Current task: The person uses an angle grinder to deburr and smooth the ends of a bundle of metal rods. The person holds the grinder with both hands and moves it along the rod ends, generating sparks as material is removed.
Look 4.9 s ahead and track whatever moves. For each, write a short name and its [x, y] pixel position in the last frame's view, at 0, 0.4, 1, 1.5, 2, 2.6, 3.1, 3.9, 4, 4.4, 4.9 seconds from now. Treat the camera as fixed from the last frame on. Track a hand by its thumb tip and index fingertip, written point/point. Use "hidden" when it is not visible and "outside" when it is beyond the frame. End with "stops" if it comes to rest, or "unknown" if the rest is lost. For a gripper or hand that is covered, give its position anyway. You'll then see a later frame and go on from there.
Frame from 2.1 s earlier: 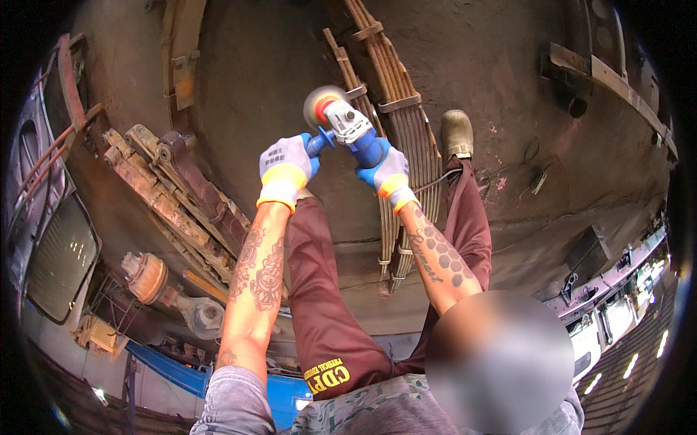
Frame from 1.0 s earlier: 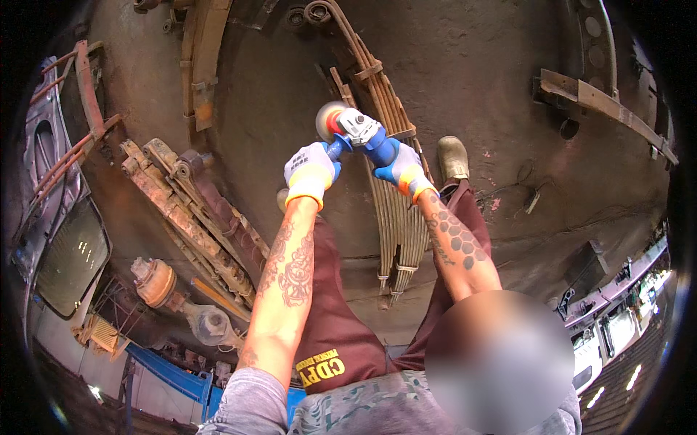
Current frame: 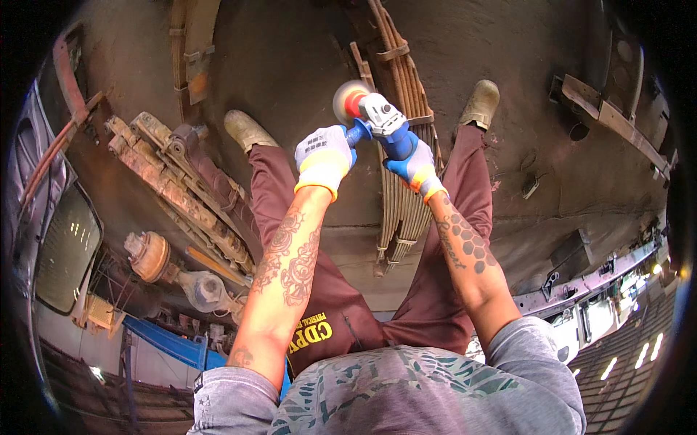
blue and silver angle grinder: [379, 117] [368, 122] [370, 116] [381, 110] [367, 118] [372, 117] [370, 115] [367, 102] [365, 108] [361, 115] [372, 116]
left hand: [347, 142]/[341, 142] [339, 144]/[331, 140] [345, 144]/[332, 138] [348, 133]/[338, 130] [343, 144]/[331, 138] [343, 143]/[333, 137] [341, 141]/[330, 136] [345, 133]/[330, 128] [344, 142]/[331, 137] [346, 148]/[337, 144] [354, 146]/[346, 143]
right hand: [385, 160]/[393, 140] [374, 167]/[386, 144] [378, 164]/[387, 141] [380, 158]/[390, 137] [372, 167]/[382, 143] [373, 166]/[383, 141] [371, 162]/[381, 139] [390, 148]/[399, 127] [389, 155]/[397, 132] [392, 154]/[399, 134] [401, 155]/[407, 134]

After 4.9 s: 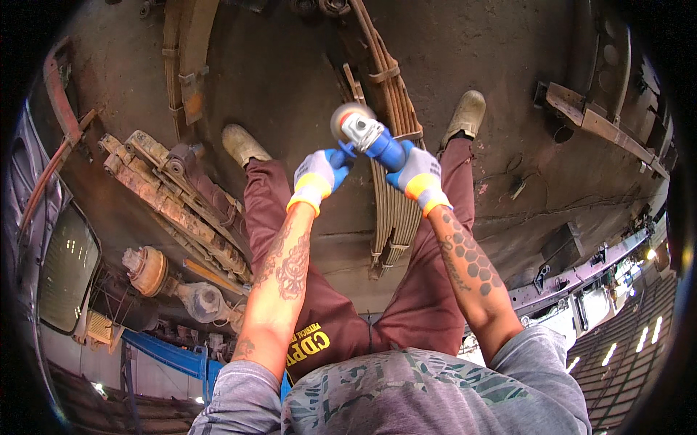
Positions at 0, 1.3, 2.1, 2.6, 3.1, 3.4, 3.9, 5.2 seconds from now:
blue and silver angle grinder: [365, 134] [365, 133] [364, 133] [362, 130] [358, 128] [359, 129] [363, 121] [352, 112]
left hand: [349, 163]/[341, 160] [342, 163]/[325, 159] [338, 158]/[329, 160] [340, 158]/[330, 159] [335, 158]/[326, 157] [336, 158]/[327, 156] [338, 150]/[328, 148] [330, 140]/[320, 137]
right hand: [393, 171]/[398, 150] [382, 176]/[388, 155] [366, 173]/[374, 149] [364, 171]/[371, 148] [360, 170]/[369, 145] [361, 170]/[371, 145] [364, 164]/[374, 141] [365, 156]/[374, 133]

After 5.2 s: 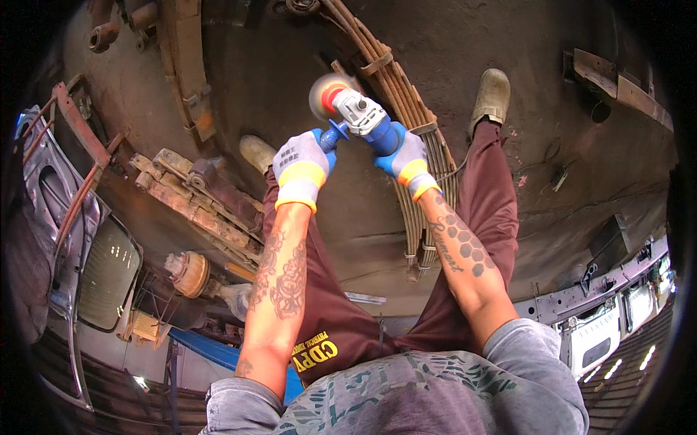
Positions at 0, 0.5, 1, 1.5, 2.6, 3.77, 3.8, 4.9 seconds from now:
blue and silver angle grinder: [357, 112] [342, 114] [338, 115] [346, 103] [329, 101] [340, 113] stops
left hand: [334, 144]/[324, 142] [308, 144]/[300, 137] [302, 147]/[297, 136] [303, 131]/[298, 119] [292, 130]/[287, 120] [304, 143]/[298, 131] [304, 140]/[298, 129] [297, 141]/[293, 130]
right hand: [379, 157]/[388, 132] [350, 157]/[364, 133] [343, 156]/[358, 134] [346, 142]/[362, 123] [342, 137]/[352, 118] [350, 151]/[364, 130] [351, 149]/[365, 128] [333, 151]/[351, 137]

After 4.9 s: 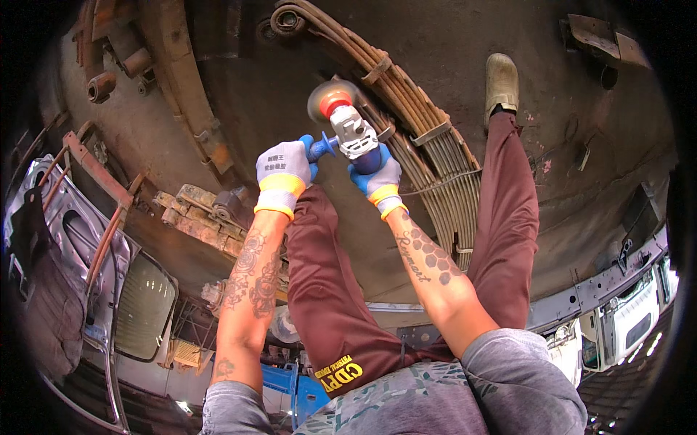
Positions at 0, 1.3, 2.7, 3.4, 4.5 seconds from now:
blue and silver angle grinder: [352, 130] [327, 156] [329, 165] [356, 148] [365, 136]
left hand: [312, 162]/[307, 151] [296, 194]/[288, 191] [287, 215]/[279, 199] [273, 148]/[273, 131] [320, 143]/[319, 136]
right hand: [351, 166]/[368, 149] [346, 195]/[357, 165] [338, 210]/[355, 179] [331, 159]/[354, 140] [330, 157]/[347, 148]

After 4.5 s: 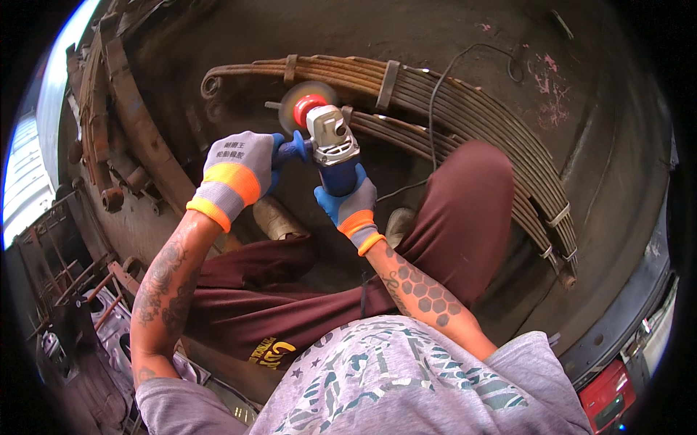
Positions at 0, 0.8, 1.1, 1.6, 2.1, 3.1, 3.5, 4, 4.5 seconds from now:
blue and silver angle grinder: [329, 137] [314, 154] [325, 143] [325, 141] [317, 151] [320, 141] [322, 143] [373, 160] [351, 157]
left hand: [274, 159]/[272, 154] [267, 185]/[268, 173] [273, 179]/[275, 167] [277, 180]/[277, 167] [278, 189]/[274, 179] [277, 179]/[275, 169] [279, 178]/[280, 170] [320, 191]/[322, 185] [315, 190]/[311, 188]
right hand: [317, 186]/[333, 170] [320, 196]/[334, 177] [328, 196]/[344, 176] [333, 193]/[348, 171] [331, 202]/[343, 179] [326, 194]/[340, 174] [329, 194]/[341, 173] [365, 211]/[380, 185] [347, 208]/[354, 180]

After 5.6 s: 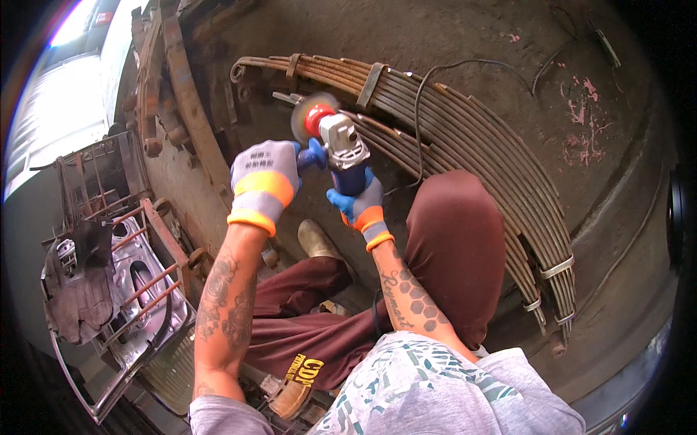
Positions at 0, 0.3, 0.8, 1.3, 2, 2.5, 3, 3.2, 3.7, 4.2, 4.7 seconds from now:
blue and silver angle grinder: [341, 141] [323, 156] [347, 157] [381, 157] [357, 140] [341, 138] [345, 148] [365, 155] [319, 150] [190, 197] [19, 222]
left hand: [289, 165]/[292, 157] [276, 186]/[273, 178] [290, 185]/[295, 172] [312, 181]/[318, 169] [305, 165]/[308, 154] [296, 169]/[301, 156] [295, 178]/[298, 167] [305, 180]/[311, 170] [272, 190]/[278, 178] [166, 258]/[162, 232] outside/[134, 411]
right hand: [328, 192]/[342, 165] [315, 203]/[328, 180] [331, 207]/[347, 187] [355, 203]/[373, 189] [352, 191]/[367, 173] [346, 191]/[362, 176] [346, 200]/[360, 181] [351, 205]/[369, 189] [327, 201]/[340, 177] [232, 256]/[240, 214] [59, 343]/[51, 289]

